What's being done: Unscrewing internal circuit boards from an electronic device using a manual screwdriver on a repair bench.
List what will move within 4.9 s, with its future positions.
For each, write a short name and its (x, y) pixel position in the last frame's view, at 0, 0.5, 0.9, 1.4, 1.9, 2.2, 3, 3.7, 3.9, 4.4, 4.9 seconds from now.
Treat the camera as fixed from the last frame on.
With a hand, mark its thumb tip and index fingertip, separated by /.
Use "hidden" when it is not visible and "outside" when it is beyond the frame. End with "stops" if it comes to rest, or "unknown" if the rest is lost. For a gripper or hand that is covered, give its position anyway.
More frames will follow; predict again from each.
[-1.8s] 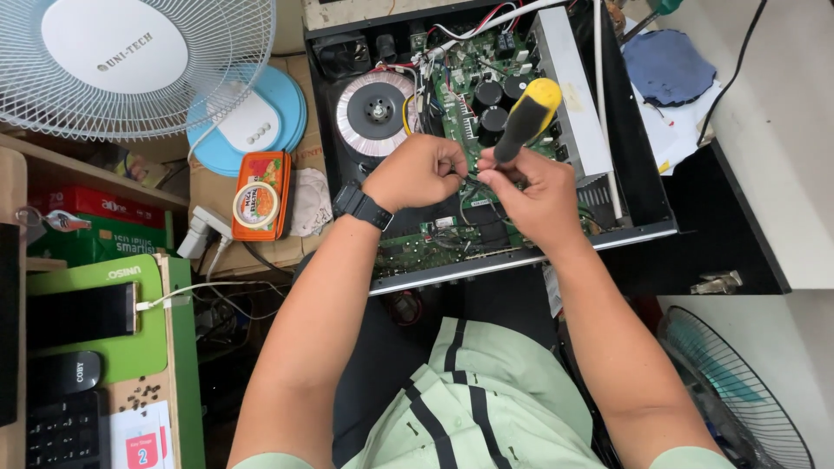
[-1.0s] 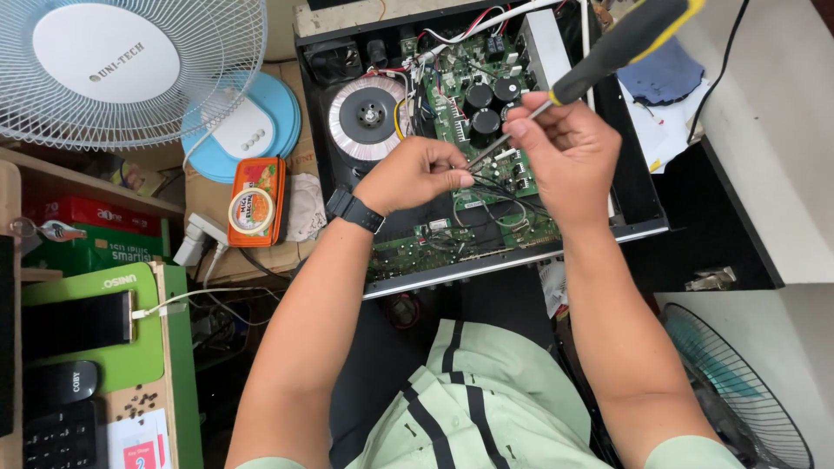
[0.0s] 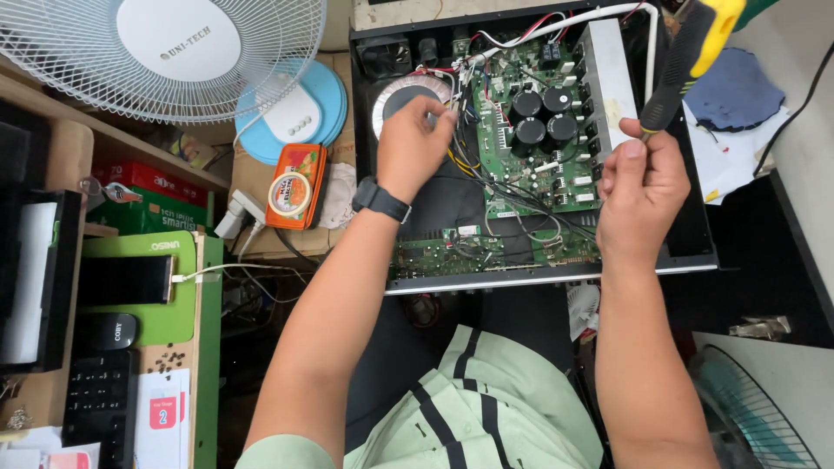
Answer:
black and yellow screwdriver: (665, 102) (659, 105) (662, 105) (670, 105) (668, 104) (682, 104) (692, 102) (627, 130) (625, 130) (597, 78) (543, 87)
bundle of thin black and white wires: (467, 154) (453, 120) (477, 106) stops
left hand: (450, 119)/(445, 117) (431, 124)/(436, 85) (505, 209)/(497, 192) (516, 220)/(489, 232) (513, 221)/(518, 219) (504, 233)/(513, 228) (495, 209)/(501, 207) (486, 225)/(492, 222) (497, 200)/(502, 198) (467, 174)/(466, 179) (483, 142)/(484, 144)
right hand: (637, 139)/(621, 124) (634, 142)/(620, 131) (639, 142)/(623, 126) (647, 139)/(629, 125) (645, 137)/(628, 124) (655, 138)/(637, 123) (642, 138)/(639, 119) (565, 157)/(575, 138) (562, 159)/(573, 139) (547, 112)/(573, 67) (516, 115)/(528, 78)

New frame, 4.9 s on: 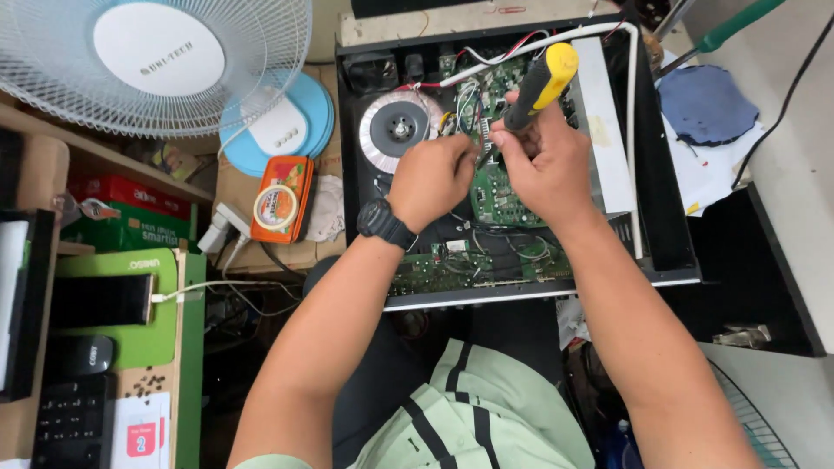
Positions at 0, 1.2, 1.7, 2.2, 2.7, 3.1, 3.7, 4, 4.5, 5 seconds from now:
black and yellow screwdriver: (525, 108) (514, 107) (527, 85) (514, 97) (507, 90) (505, 113) (503, 121) (489, 119) (514, 101) (584, 73)
left hand: (468, 159)/(469, 160) (483, 159)/(490, 148) (490, 158)/(477, 169) (494, 158)/(486, 150) (487, 147)/(486, 146) (485, 158)/(476, 155) (491, 161)/(478, 167) (480, 159)/(472, 164) (460, 180)/(471, 156) (476, 165)/(471, 157)
right hand: (500, 134)/(510, 99) (491, 131)/(507, 119) (498, 81)/(510, 32) (522, 56)/(515, 29) (487, 116)/(505, 58) (483, 146)/(501, 133) (479, 146)/(489, 128) (482, 145)/(484, 129) (499, 133)/(500, 122) (534, 103)/(547, 79)

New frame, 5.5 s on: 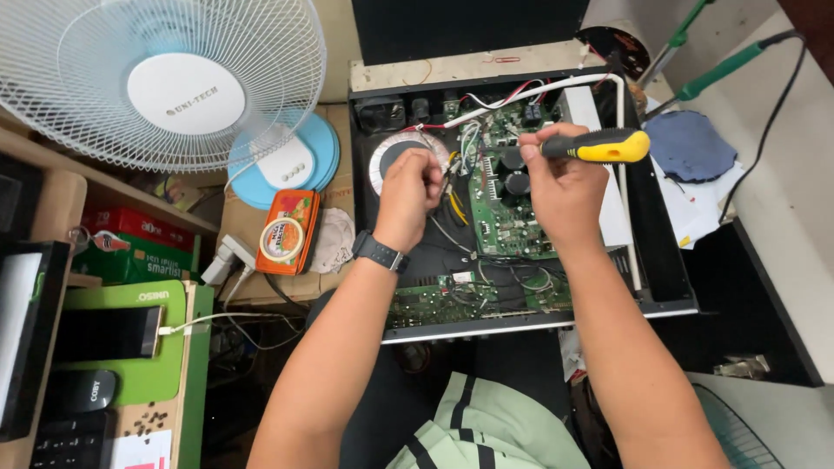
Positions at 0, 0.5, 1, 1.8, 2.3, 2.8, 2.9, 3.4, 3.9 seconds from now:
black and yellow screwdriver: (563, 147) (539, 145) (544, 145) (601, 72) (583, 82) (585, 84) (592, 80) (609, 79) (635, 72)
left hand: (426, 160)/(438, 164) (445, 165)/(458, 164) (468, 130)/(458, 131) (472, 109)/(465, 115) (471, 107)/(463, 111) (469, 108)/(463, 112) (468, 108)/(463, 112) (470, 112)/(463, 115) (469, 114)/(463, 113)
right hand: (527, 145)/(541, 137) (512, 146)/(521, 139) (511, 146)/(518, 137) (566, 81)/(576, 70) (551, 95)/(557, 83) (556, 95)/(561, 79) (563, 91)/(568, 76) (578, 87)/(587, 72) (606, 81)/(612, 66)

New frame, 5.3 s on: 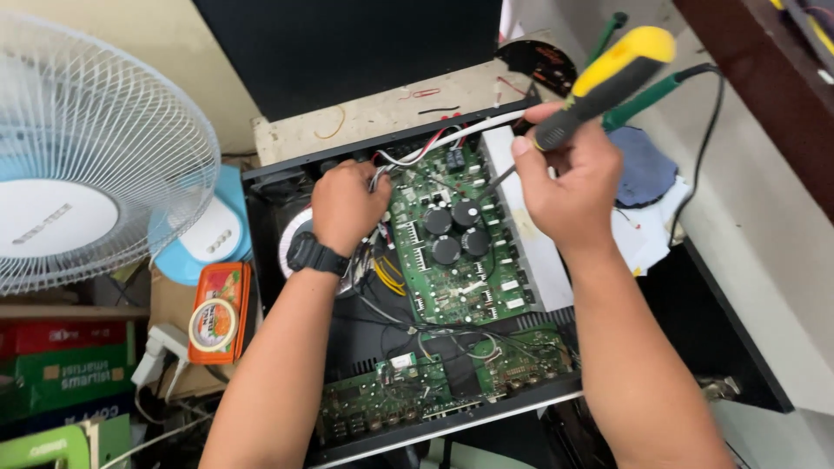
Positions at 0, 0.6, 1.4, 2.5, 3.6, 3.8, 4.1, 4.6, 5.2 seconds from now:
black and yellow screwdriver: (560, 126) (484, 177) (480, 175) (471, 178) (485, 201) (480, 197) (480, 189) (468, 188) (448, 203)
bundle of thin black and white wires: (370, 245) (368, 247) (370, 247) (376, 196) stops
left hand: (384, 181)/(376, 180) (387, 181)/(378, 175) (384, 181)/(377, 173) (452, 224)/(449, 226) (468, 229)/(466, 225) (473, 229)/(464, 222) (469, 228)/(466, 222) (461, 226)/(444, 227) (463, 226)/(451, 232)
right hand: (526, 139)/(530, 116) (477, 190)/(468, 196) (473, 194)/(474, 206) (461, 194)/(468, 202) (473, 192)/(460, 161) (498, 172)/(468, 153) (502, 176)/(500, 109) (458, 220)/(454, 194) (455, 229)/(455, 224)

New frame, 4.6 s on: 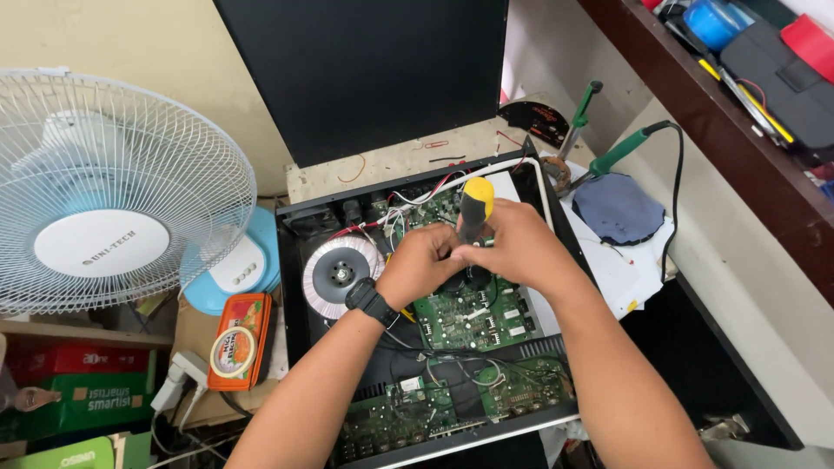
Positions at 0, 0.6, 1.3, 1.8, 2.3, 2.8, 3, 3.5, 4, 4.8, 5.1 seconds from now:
black and yellow screwdriver: (472, 221) (454, 234) (464, 217) (462, 215) (461, 212) (468, 204) (473, 192) (532, 154) (557, 145) (518, 139) (481, 168)
small dark screw: hidden hidden hidden hidden hidden hidden hidden (453, 243) (451, 239) (435, 210) (428, 244)
left hand: (467, 257)/(451, 257) (468, 257)/(458, 262) (464, 259)/(447, 263) (463, 253)/(446, 258) (445, 257)/(452, 240) (429, 239)/(446, 234) (431, 243)/(447, 238) (456, 265)/(453, 245) (459, 241)/(459, 245) (417, 224)/(430, 200) (416, 246)/(432, 238)
right hand: (463, 249)/(460, 227) (461, 257)/(461, 253) (461, 250)/(464, 249) (457, 251)/(463, 243) (459, 248)/(463, 244) (463, 239)/(469, 234) (467, 230)/(468, 222) (494, 192)/(501, 174) (507, 178)/(515, 163) (509, 178)/(504, 167) (489, 201)/(483, 197)

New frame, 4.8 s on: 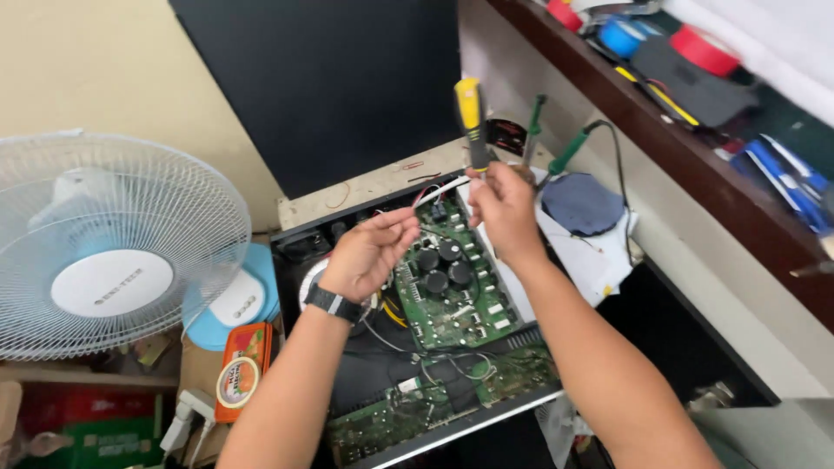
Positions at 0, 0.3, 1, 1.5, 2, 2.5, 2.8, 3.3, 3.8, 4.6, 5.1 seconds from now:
black and yellow screwdriver: (477, 147) (447, 175) (425, 307) (333, 430) outside outside outside outside outside outside outside
small dark screw: (414, 219) (410, 249) hidden hidden hidden hidden hidden hidden hidden hidden hidden
left hand: (400, 233)/(410, 211) (400, 251)/(414, 243) (334, 375)/(344, 354) outside outside outside outside outside outside outside outside
right hand: (474, 182)/(469, 173) (458, 203)/(452, 200) (444, 327)/(435, 300) (352, 451)/(335, 421) outside outside outside outside outside outside outside

